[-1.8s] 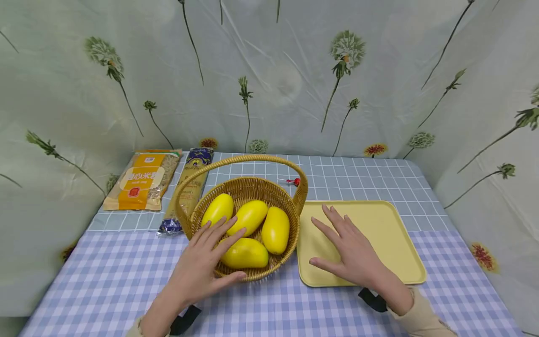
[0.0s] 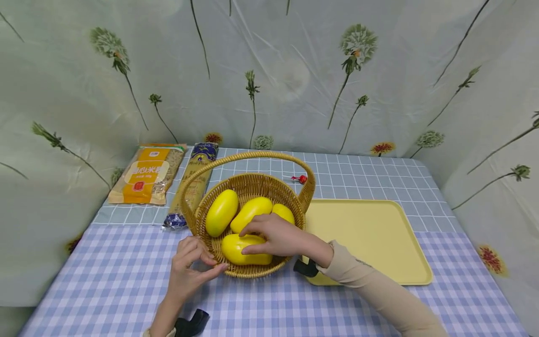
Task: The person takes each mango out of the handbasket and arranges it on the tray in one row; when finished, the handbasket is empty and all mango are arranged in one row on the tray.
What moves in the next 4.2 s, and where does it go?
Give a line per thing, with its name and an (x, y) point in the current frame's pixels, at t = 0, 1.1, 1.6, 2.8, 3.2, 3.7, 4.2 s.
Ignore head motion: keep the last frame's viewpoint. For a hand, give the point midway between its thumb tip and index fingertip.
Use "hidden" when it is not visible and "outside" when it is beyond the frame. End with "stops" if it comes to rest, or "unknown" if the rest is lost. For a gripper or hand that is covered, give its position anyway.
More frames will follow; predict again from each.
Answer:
yellow mango: (246, 250) (245, 253) (244, 243) (291, 220) (314, 224) (325, 229) (324, 234)
right hand: (239, 247) (234, 249) (236, 239) (293, 218) (315, 219) (327, 222) (325, 226)

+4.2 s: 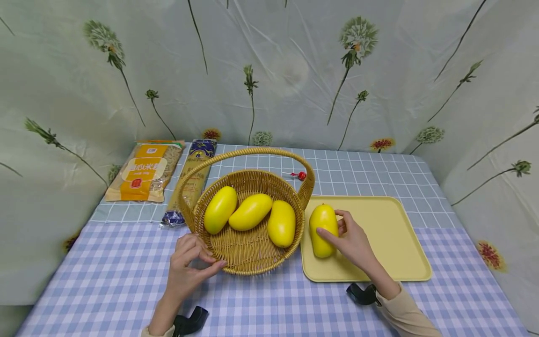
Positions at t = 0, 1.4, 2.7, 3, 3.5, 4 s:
right hand: (325, 223) (326, 222) (290, 217) (275, 216) (270, 216) (268, 216)

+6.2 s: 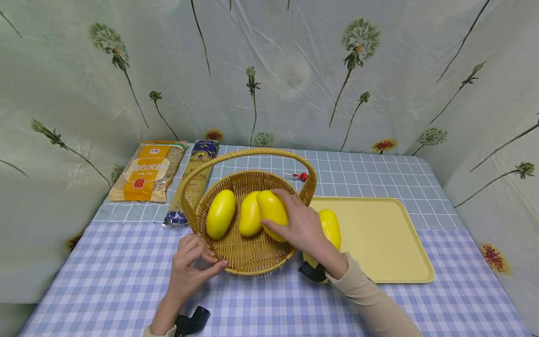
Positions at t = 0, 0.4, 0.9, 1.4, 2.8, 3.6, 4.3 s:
yellow mango: (274, 215) (275, 216) (285, 220) (311, 221) (361, 221) (356, 231) (354, 233)
right hand: (264, 206) (267, 209) (282, 216) (314, 218) (363, 209) (355, 219) (353, 221)

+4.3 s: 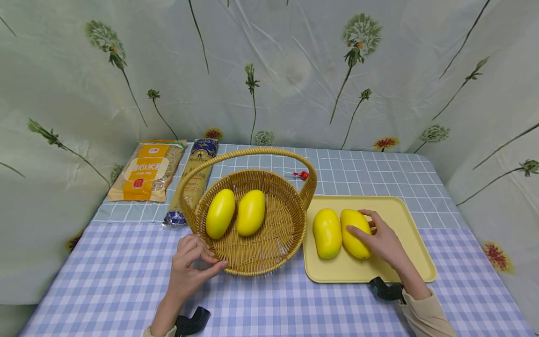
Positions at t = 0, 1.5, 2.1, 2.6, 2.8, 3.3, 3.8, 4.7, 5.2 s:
right hand: (354, 220) (324, 218) (278, 211) (253, 203) (250, 202) (245, 200) (239, 199) (243, 206) (243, 199)

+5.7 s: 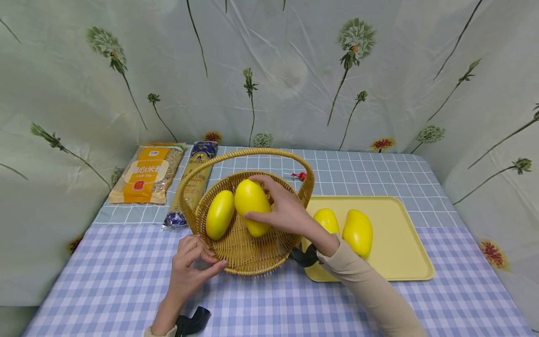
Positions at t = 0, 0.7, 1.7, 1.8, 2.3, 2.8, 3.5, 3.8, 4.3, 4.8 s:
yellow mango: (253, 208) (274, 217) (340, 217) (348, 215) (379, 214) (388, 219) (387, 226) (385, 230) (380, 233) (379, 233)
right hand: (245, 197) (273, 210) (344, 209) (352, 207) (385, 206) (394, 210) (394, 217) (391, 219) (386, 223) (384, 223)

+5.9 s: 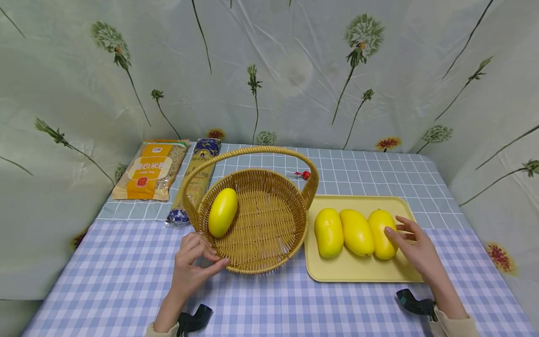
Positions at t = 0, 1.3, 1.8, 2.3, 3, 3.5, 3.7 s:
right hand: (392, 225) (299, 219) (262, 207) (247, 208) (228, 206) (226, 202) (226, 201)

